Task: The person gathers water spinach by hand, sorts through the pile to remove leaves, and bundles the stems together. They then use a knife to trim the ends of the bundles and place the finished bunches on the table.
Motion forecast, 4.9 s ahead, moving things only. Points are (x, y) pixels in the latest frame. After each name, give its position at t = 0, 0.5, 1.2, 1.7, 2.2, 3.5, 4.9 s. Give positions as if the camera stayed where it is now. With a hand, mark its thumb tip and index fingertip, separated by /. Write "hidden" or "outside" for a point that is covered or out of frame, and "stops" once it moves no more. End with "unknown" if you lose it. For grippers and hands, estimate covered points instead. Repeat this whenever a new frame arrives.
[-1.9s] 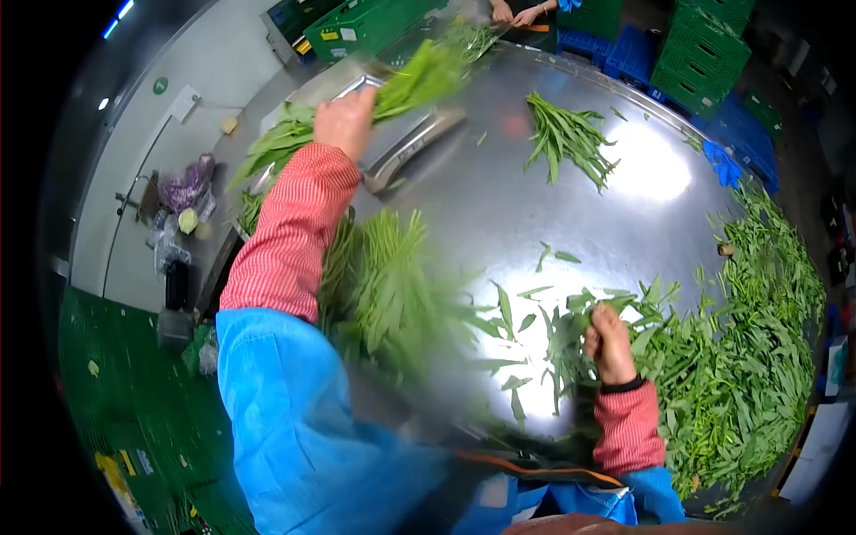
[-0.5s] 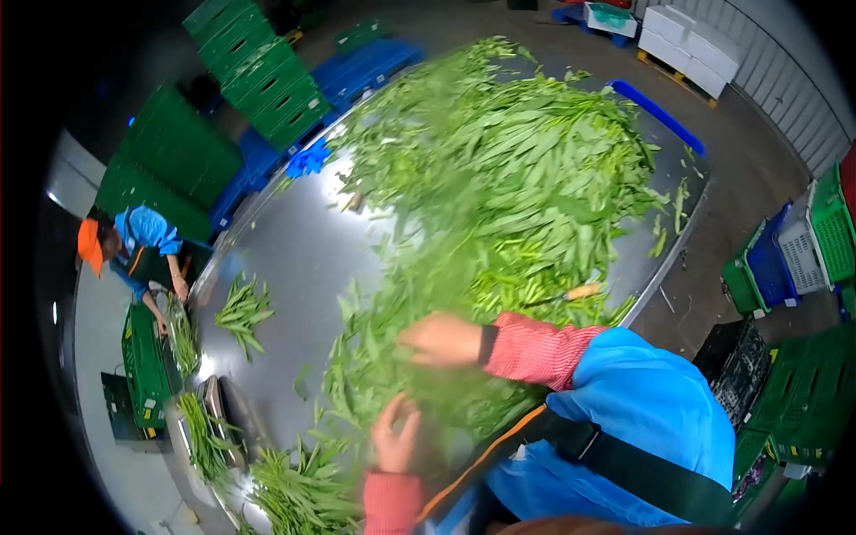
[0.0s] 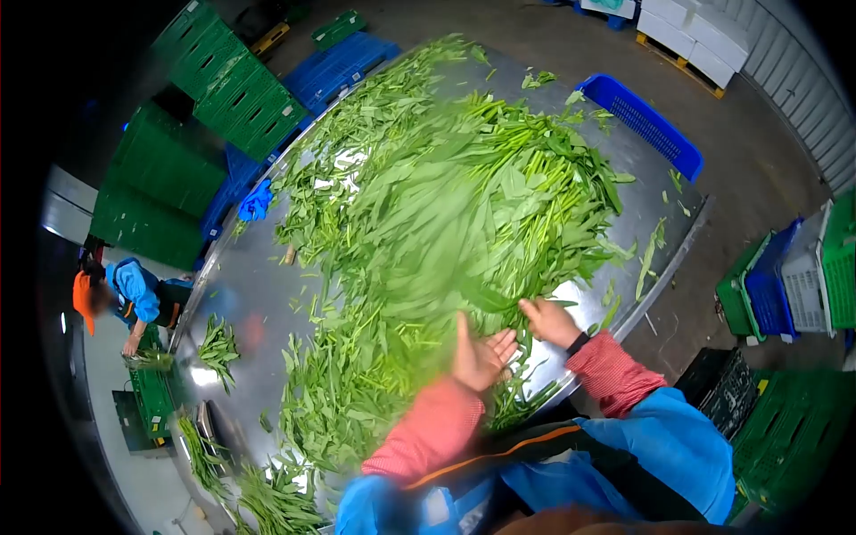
water spinach bunch: hidden hidden (446, 145) (399, 101) (409, 133) (370, 337) (376, 408)
left hand: (460, 312)/(503, 328) (362, 253)/(393, 257) (411, 326)/(402, 321) (433, 348)/(425, 336) (445, 337)/(436, 322) (378, 373)/(396, 339) (383, 408)/(371, 391)
right hand: (522, 303)/(529, 311) (409, 292)/(424, 302) (523, 151)/(513, 137) (481, 93)/(466, 75) (476, 117)/(463, 93) (432, 381)/(391, 337) (479, 383)/(480, 375)

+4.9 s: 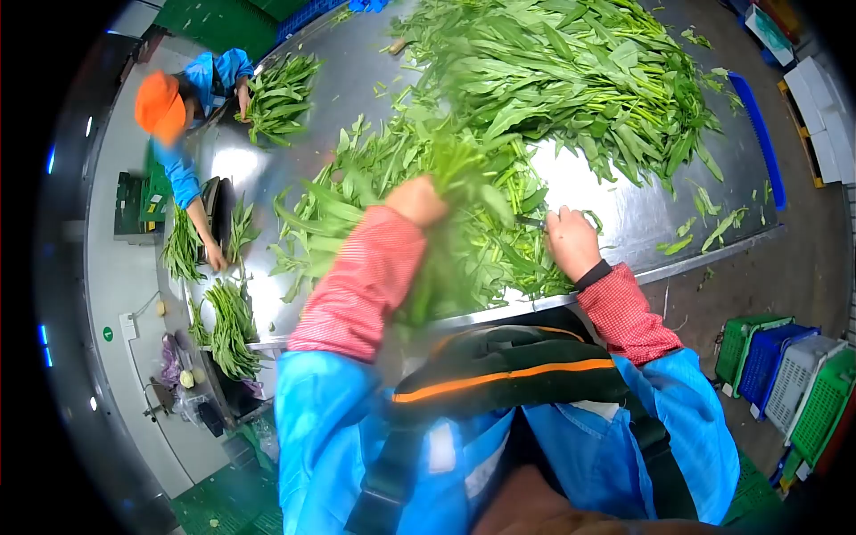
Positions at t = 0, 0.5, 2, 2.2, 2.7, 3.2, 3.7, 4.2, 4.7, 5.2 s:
water spinach bunch: (435, 207) (443, 206) (391, 231) (409, 217) (370, 195) (368, 218) (370, 223) (367, 232) (359, 244) (340, 245)
wooden-handled knife: (546, 226) (526, 214) (587, 214) stops
left hand: (444, 209)/(437, 188) (468, 211)/(450, 197) (364, 155)/(341, 136) (404, 237)/(362, 193) (333, 234)/(307, 196) (333, 259)/(317, 219) (337, 270)/(315, 238) (326, 290)/(308, 252) (338, 286)/(325, 263) (328, 279)/(316, 256)
right hand: (552, 231)/(557, 223) (522, 220)/(521, 198) (383, 222)/(374, 196) (407, 205)/(397, 190) (432, 228)/(420, 198) (417, 197)/(410, 182) (418, 155)/(419, 159) (467, 120)/(463, 120) (428, 179)/(429, 177) (375, 208)/(378, 159)

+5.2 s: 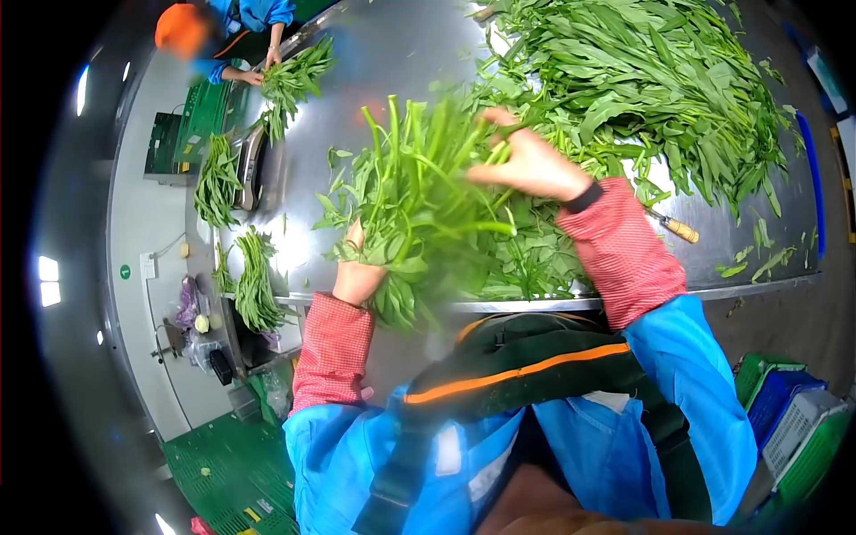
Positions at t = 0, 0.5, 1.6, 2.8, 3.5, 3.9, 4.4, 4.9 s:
water spinach bunch: (417, 207) (387, 208) (351, 236) (413, 207) (433, 185) (431, 189) (430, 203) (382, 204)
left hand: (397, 243)/(388, 216) (380, 254)/(376, 234) (345, 277)/(357, 262) (406, 267)/(402, 235) (393, 215)/(384, 175) (367, 226)/(368, 180) (363, 244)/(377, 190) (332, 245)/(321, 199)
right hand: (475, 174)/(481, 121) (436, 170)/(432, 140) (465, 150)/(466, 135) (499, 133)/(497, 104) (499, 168)/(498, 156) (532, 98)/(519, 93) (576, 161)/(575, 177) (438, 146)/(430, 138)

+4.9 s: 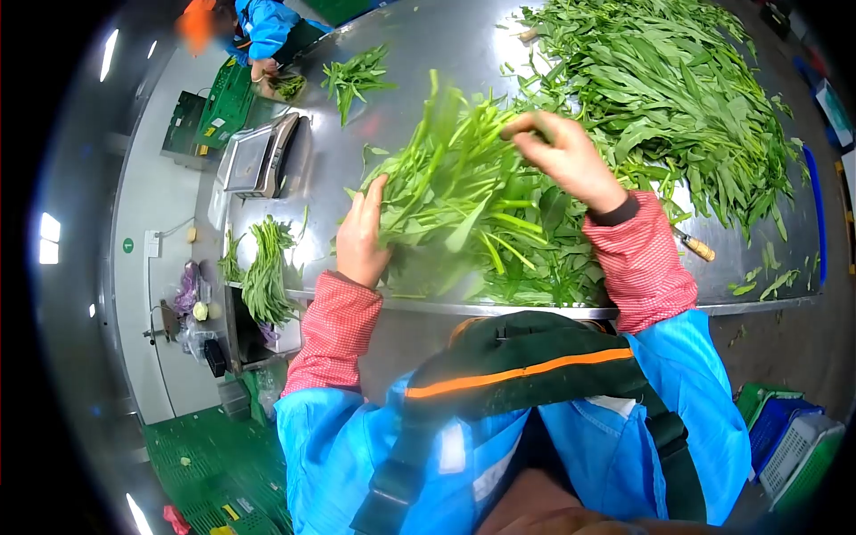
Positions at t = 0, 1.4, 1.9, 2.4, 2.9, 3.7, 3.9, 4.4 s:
water spinach bunch: (441, 190) (409, 192) (417, 207) (417, 179) (410, 185) (394, 208) (390, 215) (386, 221)
left hand: (380, 227)/(383, 175) (386, 218)/(375, 182) (406, 229)/(404, 202) (374, 216)/(373, 172) (369, 230)/(365, 181) (395, 241)/(399, 218) (387, 246)/(399, 231) (387, 253)/(403, 239)
right hand: (516, 137)/(506, 129) (588, 121)/(576, 135) (494, 161)/(495, 161) (473, 158)/(473, 171) (514, 150)/(524, 131) (489, 159)/(494, 124) (484, 138)/(484, 136) (446, 172)/(448, 149)

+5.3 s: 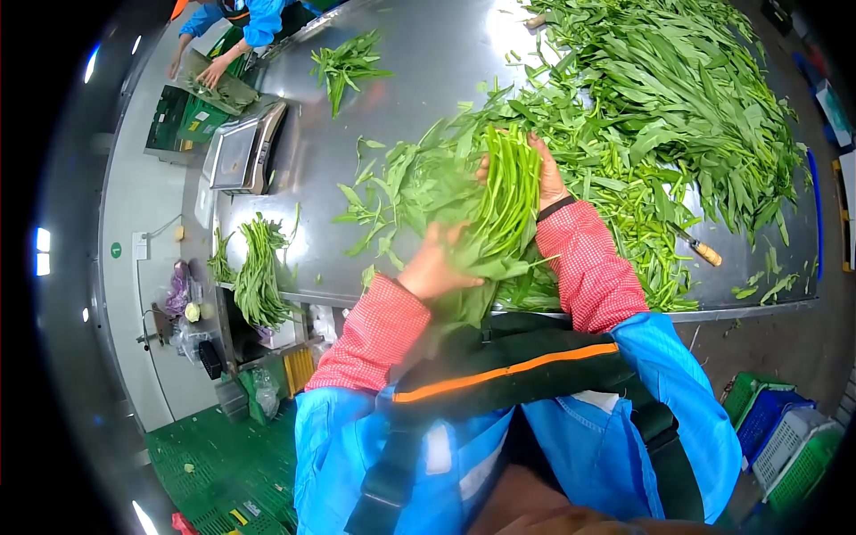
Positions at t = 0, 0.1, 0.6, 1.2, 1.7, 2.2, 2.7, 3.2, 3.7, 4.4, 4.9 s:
water spinach bunch: (492, 221) (497, 220) (496, 211) (414, 49) (299, 133) (289, 160) (298, 180) stops
water spinach bunch: hidden hidden hidden hidden hidden hidden hidden (693, 110) (704, 119) (694, 130) (692, 134)
left hand: (478, 284)/(469, 220) (471, 283)/(462, 211) (498, 227)/(481, 194) (397, 245)/(402, 202) (353, 146)/(329, 109) (293, 145)/(269, 130) (363, 166)/(347, 134) (587, 263)/(588, 238) (688, 260)/(698, 241) (727, 158)/(732, 175) (717, 152)/(726, 166)
right hand: (538, 131)/(487, 141) (539, 130)/(494, 142) (460, 177)/(458, 122) outside (275, 112)/(276, 82) (391, 152)/(396, 132) (474, 164)/(481, 145) (745, 173)/(764, 127) (749, 174)/(764, 153) (742, 189)/(763, 158) (726, 204)/(753, 173)

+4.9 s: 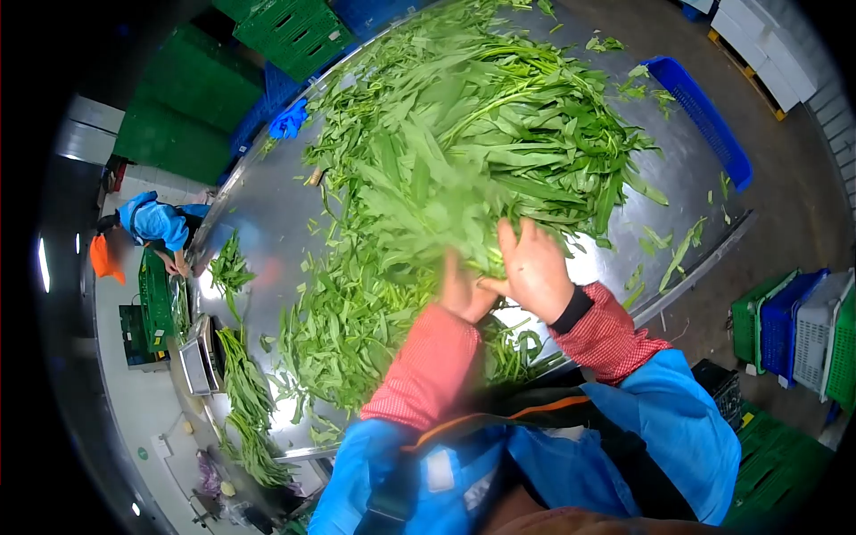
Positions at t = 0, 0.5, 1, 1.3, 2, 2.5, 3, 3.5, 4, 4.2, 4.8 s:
water spinach bunch: (441, 221) (386, 294) (370, 297) (354, 329) (333, 343) (362, 342) (365, 344) (310, 368) (356, 354) (352, 344) (331, 346)
wooden-handled knife: (521, 307) (521, 307) (521, 307) (521, 307) (513, 310) (416, 339) (461, 351) (473, 346) (489, 341) stops
left hand: (443, 244)/(491, 224) (361, 349)/(402, 306) (380, 397)/(358, 348) (374, 384)/(384, 361) (364, 348)/(343, 325) (397, 342)/(374, 325) (396, 337)/(372, 322) (237, 364)/(241, 331) (298, 362)/(276, 338) (348, 393)/(307, 360) (317, 393)/(278, 374)
right hand: (489, 281)/(509, 219) (425, 369)/(412, 316) (407, 355)/(399, 355) (399, 390)/(389, 378) (522, 315)/(519, 306) (422, 347)/(425, 338) (471, 358)/(477, 356) (368, 362)/(341, 295) (333, 365)/(322, 349) (329, 361)/(321, 350) (361, 410)/(356, 386)

